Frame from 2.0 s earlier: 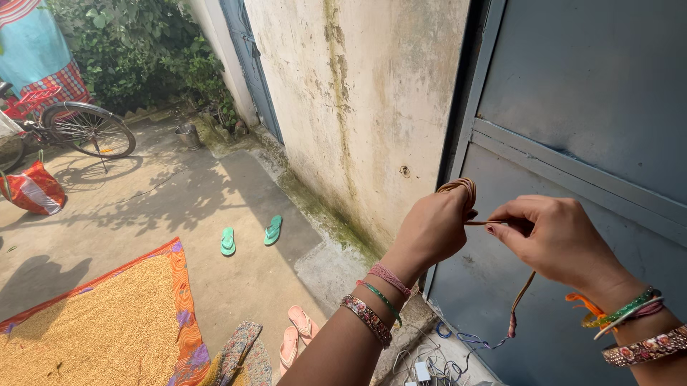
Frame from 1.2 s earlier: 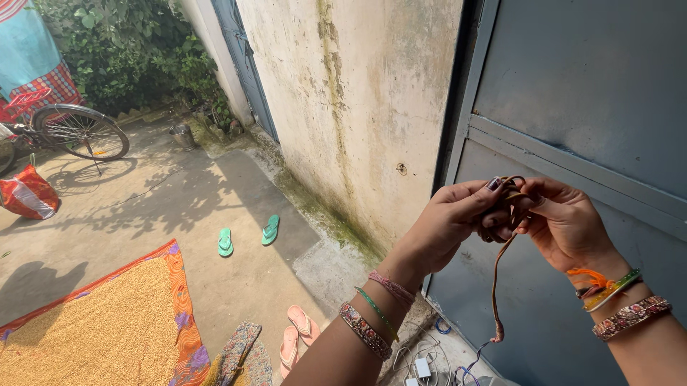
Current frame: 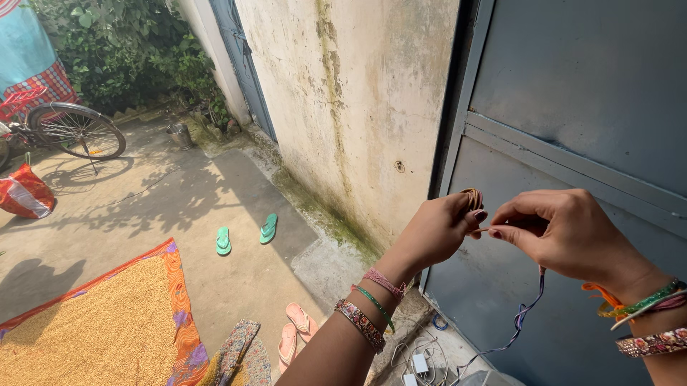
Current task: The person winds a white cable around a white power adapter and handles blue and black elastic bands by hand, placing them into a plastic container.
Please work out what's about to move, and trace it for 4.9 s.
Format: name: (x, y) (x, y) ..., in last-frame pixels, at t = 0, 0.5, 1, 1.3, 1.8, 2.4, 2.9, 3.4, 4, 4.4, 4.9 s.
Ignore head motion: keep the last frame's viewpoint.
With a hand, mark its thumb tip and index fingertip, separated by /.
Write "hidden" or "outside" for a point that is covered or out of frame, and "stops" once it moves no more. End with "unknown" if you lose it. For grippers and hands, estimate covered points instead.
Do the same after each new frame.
brown and blue coiled wire: (472, 204) (494, 218) (500, 195) (461, 182) (440, 169) (489, 219) (498, 206) (458, 180) (465, 194) (478, 211) (485, 205)
left hand: (480, 211)/(472, 219) (505, 216)/(516, 228) (478, 183)/(503, 180) (467, 170)/(474, 165) (459, 170)/(458, 170) (494, 211)/(506, 206) (505, 210)/(516, 212) (480, 183)/(477, 172) (481, 210)/(468, 207) (498, 228)/(471, 230) (494, 214)/(501, 219)
right hand: (489, 234)/(491, 224) (521, 208)/(517, 200) (513, 192)/(503, 204) (465, 215)/(454, 223) (463, 238)/(469, 247) (527, 194)/(532, 189) (524, 184)/(517, 187) (470, 234)/(469, 246) (480, 232)/(488, 220) (546, 191)/(518, 185) (559, 169)/(549, 170)

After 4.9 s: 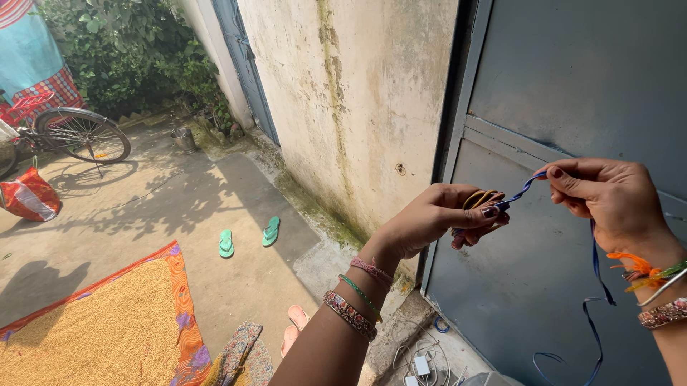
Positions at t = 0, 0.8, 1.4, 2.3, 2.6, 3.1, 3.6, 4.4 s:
brown and blue coiled wire: (483, 208) (468, 185) (483, 209) (480, 197) (449, 190) (454, 200) (485, 216) (462, 203)
left hand: (491, 216)/(499, 222) (480, 198)/(482, 195) (490, 214)/(493, 214) (465, 184)/(485, 178) (456, 175)/(467, 183) (470, 209)/(455, 213) (502, 213)/(505, 223) (436, 172)/(459, 185)
right hand: (557, 171)/(548, 172) (460, 245)/(466, 253) (518, 197)/(520, 195) (484, 213)/(482, 237) (462, 236)/(466, 251) (494, 210)/(505, 206) (522, 190)/(511, 194) (488, 224)/(486, 224)

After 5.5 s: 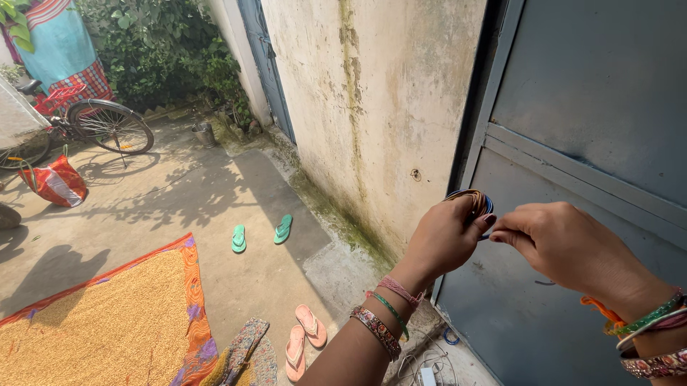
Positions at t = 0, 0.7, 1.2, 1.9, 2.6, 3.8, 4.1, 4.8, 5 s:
brown and blue coiled wire: (476, 206) (504, 212) (491, 219) (490, 225) (475, 212) (477, 214) (475, 221) (467, 216) (464, 206)
left hand: (490, 213)/(475, 217) (512, 235)/(522, 206) (493, 215)/(497, 201) (482, 212)/(488, 196) (458, 200)/(458, 192) (487, 215)/(483, 215) (490, 203)/(488, 216) (483, 191)/(479, 213) (480, 199)/(465, 207)
right hand: (485, 240)/(496, 230) (522, 183)/(509, 190) (514, 192)/(503, 196) (509, 210)/(490, 212) (472, 223)/(485, 191) (487, 222)/(475, 208) (492, 212)/(504, 187) (480, 219)/(482, 207) (479, 215)/(480, 221)

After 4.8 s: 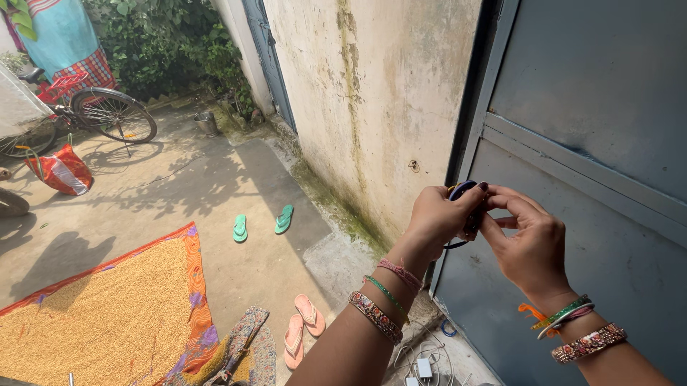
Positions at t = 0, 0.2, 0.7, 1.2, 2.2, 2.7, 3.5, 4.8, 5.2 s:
brown and blue coiled wire: (467, 210) (464, 200) (458, 211) (491, 237) (502, 231) (485, 218) (463, 256) outside outside
left hand: (483, 185)/(480, 207) (481, 193)/(465, 201) (474, 191)/(443, 213) (512, 218)/(491, 213) (516, 225)/(473, 229) (495, 210)/(475, 200) (474, 246)/(459, 246) outside outside
right hand: (479, 213)/(482, 201) (479, 209)/(480, 216) (499, 209)/(492, 212) (528, 178)/(521, 180) (510, 218)/(493, 221) (526, 193)/(481, 207) (474, 264)/(477, 249) outside outside

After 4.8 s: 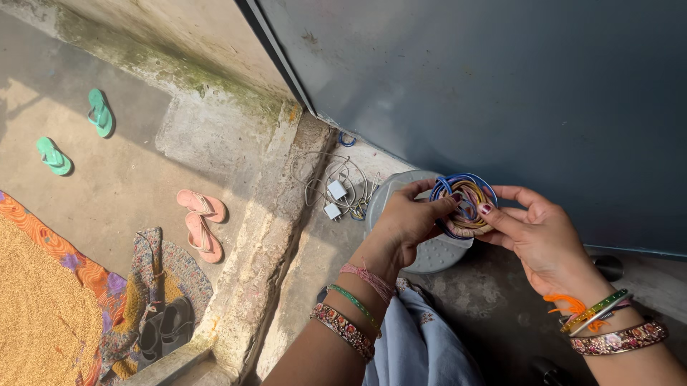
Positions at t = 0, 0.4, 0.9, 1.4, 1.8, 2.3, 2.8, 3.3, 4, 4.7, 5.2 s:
brown and blue coiled wire: (464, 205) (439, 214) (431, 215) (417, 201) (406, 198) (397, 198) (398, 200) stops
left hand: (451, 197)/(441, 187) (430, 205)/(432, 209) (422, 202)/(410, 197) (426, 206)/(393, 198) (423, 208)/(391, 194) (417, 203)/(398, 201) (387, 185)/(389, 178) (257, 158)/(264, 143) (146, 145)/(142, 126) (287, 185)/(289, 184) (323, 190)/(318, 180)
right hand: (485, 208)/(482, 197) (455, 212)/(449, 210) (443, 208)/(436, 212) (427, 213)/(428, 204) (417, 219)/(415, 199) (418, 218)/(415, 204) (408, 190)/(411, 188) (312, 152)/(314, 145) (185, 134)/(191, 126) (320, 177)/(324, 170) (342, 188)/(347, 179)

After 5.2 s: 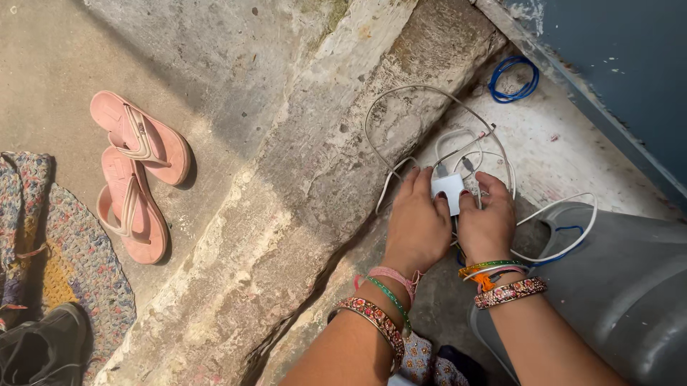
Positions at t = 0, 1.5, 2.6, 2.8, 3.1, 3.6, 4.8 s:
larger white power adapter with white cable: (448, 192) (465, 201) hidden hidden hidden hidden hidden
left hand: (440, 196)/(425, 165) (449, 197)/(438, 196) unknown
right hand: (464, 194)/(479, 176) (458, 207)/(476, 194) unknown

